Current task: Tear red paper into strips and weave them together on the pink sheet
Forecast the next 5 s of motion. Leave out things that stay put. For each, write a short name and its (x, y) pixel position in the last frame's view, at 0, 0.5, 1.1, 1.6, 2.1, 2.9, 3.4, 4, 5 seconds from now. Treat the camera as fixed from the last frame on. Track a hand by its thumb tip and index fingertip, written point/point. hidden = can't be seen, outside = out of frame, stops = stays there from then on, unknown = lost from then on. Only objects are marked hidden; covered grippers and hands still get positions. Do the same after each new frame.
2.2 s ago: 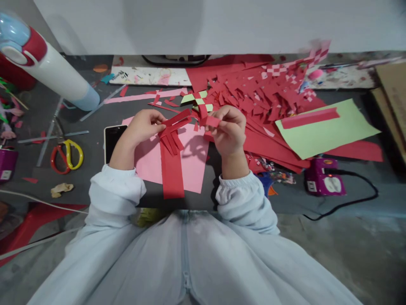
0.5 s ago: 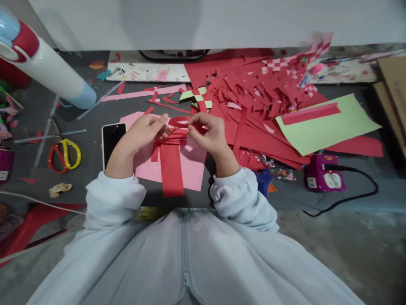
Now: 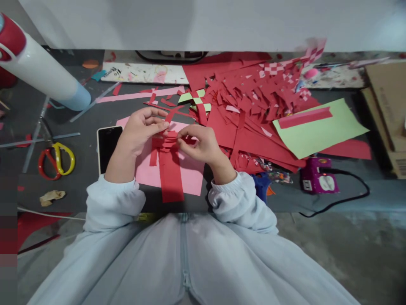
narrow red paper strip: (171, 135) (169, 154) (191, 120) (189, 118) (193, 123) (183, 121) (182, 122) (175, 130) (173, 125)
left hand: (170, 126)/(166, 118) (177, 132)/(172, 121) (166, 136)/(169, 133) (166, 137)/(168, 136) stops
right hand: (178, 140)/(176, 143) (178, 133)/(175, 131) (185, 122)/(188, 120) (186, 119)/(187, 120) (183, 122)/(187, 125) (183, 118)/(181, 119) (178, 125)/(178, 127) (175, 132)/(174, 133) (172, 129)/(178, 133)

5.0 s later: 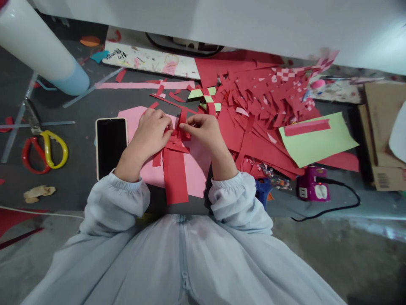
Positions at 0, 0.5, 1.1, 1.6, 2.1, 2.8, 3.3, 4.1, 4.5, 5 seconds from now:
narrow red paper strip: (182, 121) (185, 116) (185, 113) (186, 113) (187, 112) (189, 111) (189, 113) (182, 119) (177, 147) (184, 130)
left hand: (170, 130)/(171, 132) (167, 129)/(170, 130) (167, 133)/(170, 132) (171, 127)/(173, 118) (174, 126)/(182, 125) (169, 121)/(182, 119) (152, 126)/(157, 125) (164, 159)/(155, 166) (165, 160)/(160, 171) (161, 159)/(148, 170)
right hand: (180, 126)/(186, 130) (182, 121)/(187, 126) (180, 123)/(184, 126) (181, 120)/(187, 123) (180, 123)/(185, 124) (182, 124)/(185, 127) (182, 122)/(187, 127) (178, 127)/(186, 132) (178, 152)/(185, 153) (182, 139)/(189, 141)

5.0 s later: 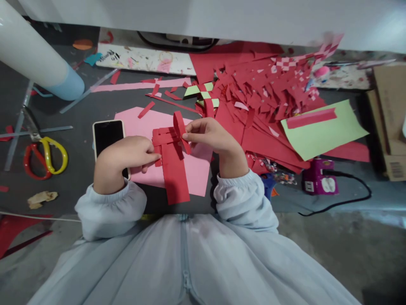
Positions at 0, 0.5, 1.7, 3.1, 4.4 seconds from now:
narrow red paper strip: (181, 130) (195, 106) (186, 111) (172, 124) (176, 132)
left hand: (160, 159)/(147, 172) (159, 135)/(158, 136) (167, 132)/(170, 132) (167, 131)/(168, 133) (168, 120)/(166, 129)
right hand: (179, 138)/(186, 140) (191, 115)/(194, 120) (179, 117)/(184, 120) (173, 133)/(175, 129) (179, 131)/(179, 126)

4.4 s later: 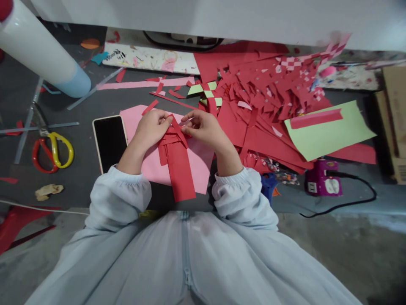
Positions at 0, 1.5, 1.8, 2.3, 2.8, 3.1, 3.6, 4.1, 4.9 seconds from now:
narrow red paper strip: (178, 130) (177, 133) (176, 132) (177, 132) (181, 131) (183, 130) (180, 128) (180, 127) (185, 123)
left hand: (171, 118)/(169, 127) (167, 137)/(169, 138) (167, 137)/(169, 138) (169, 135)/(170, 137) (166, 137)/(170, 140) (166, 139)/(170, 143) (167, 142)/(173, 143) (170, 148)/(179, 152) (173, 145)/(176, 128)
right hand: (182, 129)/(181, 124) (177, 127)/(179, 126) (179, 135)/(188, 140) (179, 143)/(187, 147) (183, 139)/(192, 145) (184, 137)/(192, 142) (182, 134)/(189, 140) (179, 137)/(189, 140) (189, 128)/(191, 134)

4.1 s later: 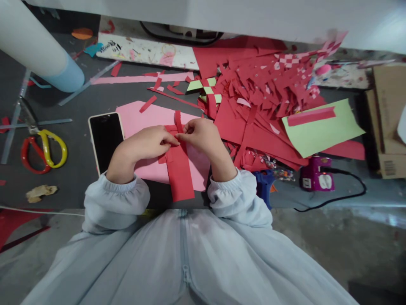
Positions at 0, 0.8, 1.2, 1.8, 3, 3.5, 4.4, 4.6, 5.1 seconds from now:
woven red paper piece: (172, 136) (175, 136) (176, 135) stops
narrow red paper strip: (179, 125) (184, 120) (186, 117) (186, 116) (193, 109) (202, 107) (219, 110) (196, 122) (187, 120)
left hand: (169, 146)/(178, 150) (172, 143)/(175, 126) (173, 140)/(174, 125) (173, 140)/(174, 129) (172, 136)/(174, 129) (177, 135)/(173, 126) (172, 129)/(171, 126) (170, 130)/(171, 128) (175, 137)/(174, 127)
right hand: (178, 135)/(188, 137) (188, 125)/(190, 131) (193, 124)/(195, 129) (191, 121)/(195, 126) (199, 118)/(204, 123) (207, 115)/(209, 120) (228, 121)/(229, 132) (204, 124)/(211, 135) (190, 122)/(194, 133)

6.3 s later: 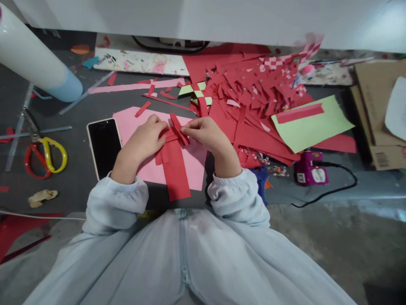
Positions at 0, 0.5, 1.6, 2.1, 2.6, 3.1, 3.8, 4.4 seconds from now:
narrow red paper strip: (178, 128) (179, 127) (179, 125) (176, 124) (175, 126) (176, 126) (175, 132) (176, 145)
left hand: (163, 136)/(168, 134) (165, 137)/(166, 137) (167, 132)/(168, 129) (169, 141)/(170, 130) (166, 133)/(178, 115) (167, 134)/(175, 118) (164, 136)/(171, 123) (159, 143)/(159, 130)
right hand: (181, 131)/(184, 138) (181, 130)/(184, 134) (181, 129)/(184, 134) (180, 135)/(193, 136) (178, 136)/(189, 136) (182, 113)/(180, 110) (176, 118)/(178, 122) (172, 128)/(173, 130)

